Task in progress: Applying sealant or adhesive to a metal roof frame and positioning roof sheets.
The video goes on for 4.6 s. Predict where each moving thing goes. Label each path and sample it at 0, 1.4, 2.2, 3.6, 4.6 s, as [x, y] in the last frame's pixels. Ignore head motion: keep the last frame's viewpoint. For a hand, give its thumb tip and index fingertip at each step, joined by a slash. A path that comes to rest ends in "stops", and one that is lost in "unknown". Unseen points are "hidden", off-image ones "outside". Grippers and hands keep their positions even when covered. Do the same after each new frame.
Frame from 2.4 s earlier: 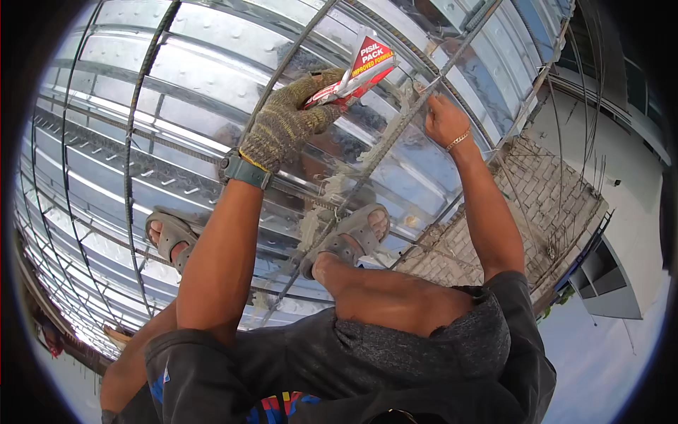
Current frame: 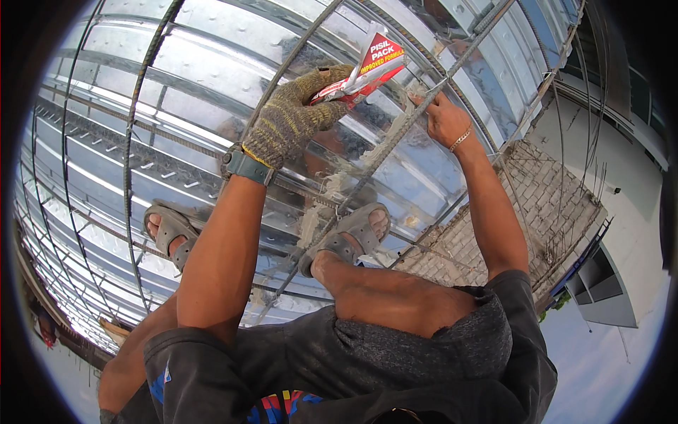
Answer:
red and white sealant pouch: hidden [372, 73] [372, 74] [352, 72] [333, 66]
right hand: [435, 113]/[419, 103] [438, 113]/[430, 92] [431, 113]/[420, 103] stops

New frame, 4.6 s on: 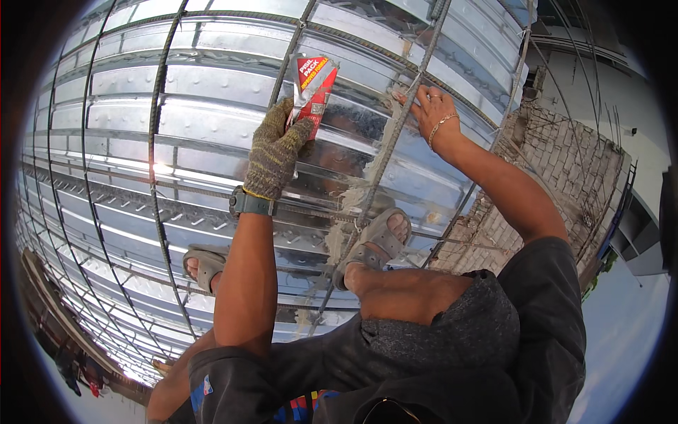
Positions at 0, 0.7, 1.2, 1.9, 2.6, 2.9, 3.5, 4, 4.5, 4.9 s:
red and white sealant pouch: [311, 95] [320, 91] [303, 67] [329, 60] [452, 155] [430, 128] [432, 118] [443, 100] [427, 60] outside
left hand: [310, 122]/[303, 105] [318, 114]/[314, 98] [302, 90]/[300, 77] [324, 90]/[319, 77] [441, 180]/[432, 164] [417, 155]/[411, 135] [407, 139]/[417, 122] [434, 124]/[425, 103] [414, 86]/[394, 75] [398, 17]/outside
right hand: [424, 113]/[409, 98] [436, 144]/[444, 111] [423, 128]/[433, 101] [429, 126]/[449, 106] [462, 195]/[467, 182] [473, 161]/[459, 143] [450, 141]/[439, 126] [451, 141]/[443, 125] [442, 126]/[435, 110] [450, 143]/[443, 128]

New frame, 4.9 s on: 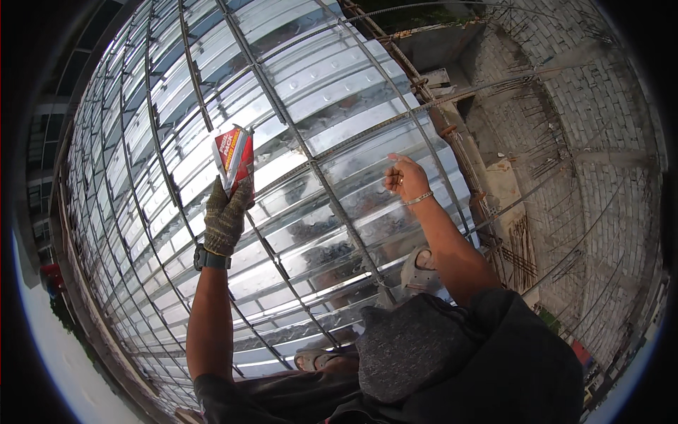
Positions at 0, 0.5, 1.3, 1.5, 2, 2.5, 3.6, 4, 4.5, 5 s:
red and white sealant pouch: [234, 158] [73, 286] [188, 292] [172, 279] [171, 277] [166, 284] [154, 266] [176, 282] [173, 268] [158, 236]
left hand: [241, 185]/[235, 170] [83, 288]/[76, 269] [199, 293]/[192, 291] [188, 278]/[183, 278] [189, 278]/[182, 277] [184, 285]/[180, 287] [172, 270]/[160, 269] [191, 291]/[181, 283] [188, 278]/[178, 276] [179, 253]/[161, 246]
right hand: [397, 163]/[389, 155] [374, 165]/[369, 154] [353, 252]/[338, 223] [358, 248]/[345, 221] [352, 249]/[341, 226] [352, 243]/[339, 224] [364, 217]/[358, 196] [375, 209]/[370, 187] [381, 207]/[378, 184] [379, 208]/[375, 183]

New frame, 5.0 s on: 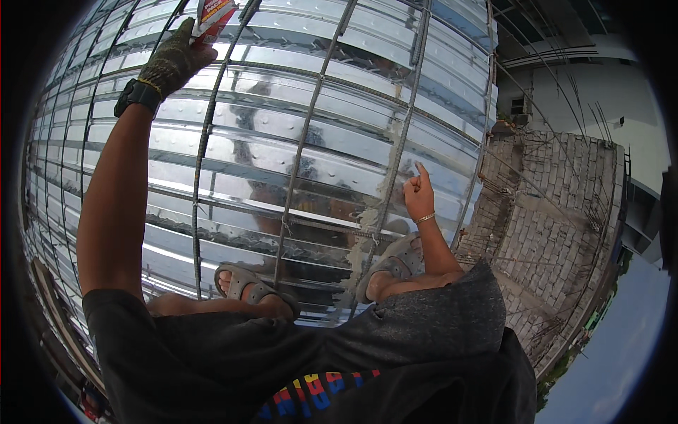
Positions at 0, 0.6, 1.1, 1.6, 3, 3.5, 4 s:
red and white sealant pouch: [213, 18] [392, 80] [392, 82] [399, 84] [402, 91] [394, 71] [397, 85]
left hand: [213, 54]/[199, 32] [389, 91]/[386, 73] [387, 88]/[382, 79] [400, 96]/[393, 82] [398, 101]/[396, 88] [391, 84]/[384, 65] [395, 92]/[387, 81]
right hand: [406, 182]/[416, 163] [401, 186]/[411, 166] [401, 190]/[406, 169] stops

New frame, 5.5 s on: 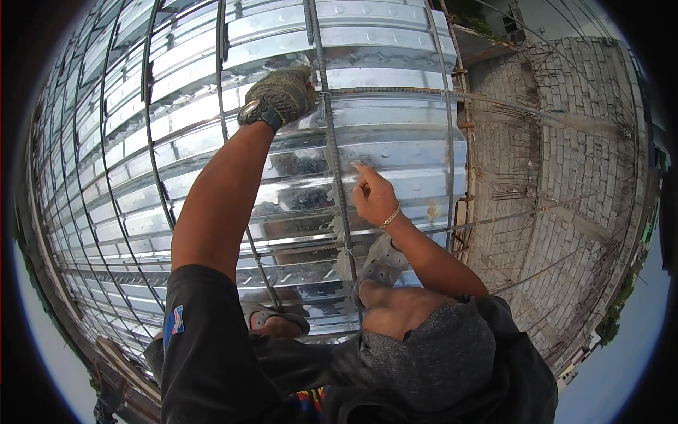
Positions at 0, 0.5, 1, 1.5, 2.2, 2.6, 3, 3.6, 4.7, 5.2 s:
red and white sealant pouch: [310, 72] [312, 80] [301, 71] [230, 121] [235, 211] [233, 215] [231, 215] hidden [225, 216] [229, 213]
left hand: [313, 92]/[307, 78] [308, 90]/[304, 80] [298, 84]/[292, 69] [245, 126]/[242, 119] [244, 223]/[243, 210] [242, 225]/[241, 213] [241, 227]/[240, 215] unknown
right hand: [358, 187]/[357, 164] [358, 185]/[356, 165] [360, 184]/[358, 165] [387, 86]/[365, 74] [370, 69]/[336, 79] [368, 68]/[334, 77] [363, 62]/[332, 73] [371, 57]/[340, 58] stops

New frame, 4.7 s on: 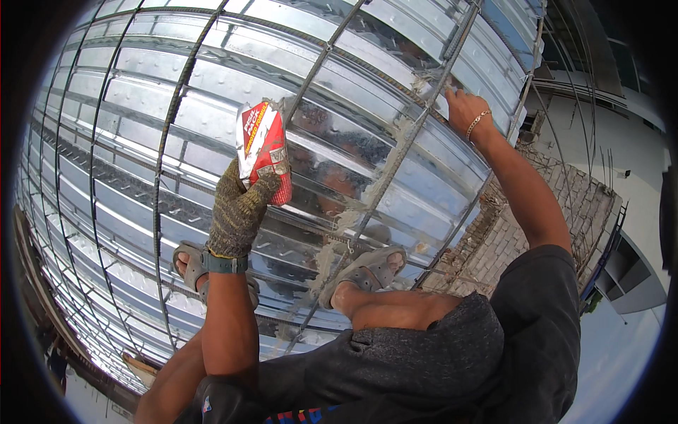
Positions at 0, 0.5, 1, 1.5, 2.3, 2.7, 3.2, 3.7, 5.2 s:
red and white sealant pouch: [264, 152] [273, 151] [281, 149] [277, 149] [277, 149] [282, 148] [274, 146] [285, 146] [300, 147]
left hand: [272, 175]/[269, 155] [281, 175]/[278, 155] [290, 176]/[285, 152] [287, 175]/[280, 151] [286, 172]/[285, 150] [290, 172]/[290, 150] [283, 168]/[282, 148] [293, 170]/[290, 148] [311, 168]/[305, 146]
right hand: [455, 103]/[441, 86] [456, 102]/[436, 86] [447, 101]/[426, 79] [441, 106]/[425, 94] [437, 102]/[422, 80] [434, 108]/[415, 89] [440, 113]/[425, 107] [433, 103]/[416, 85] [434, 103]/[410, 91]

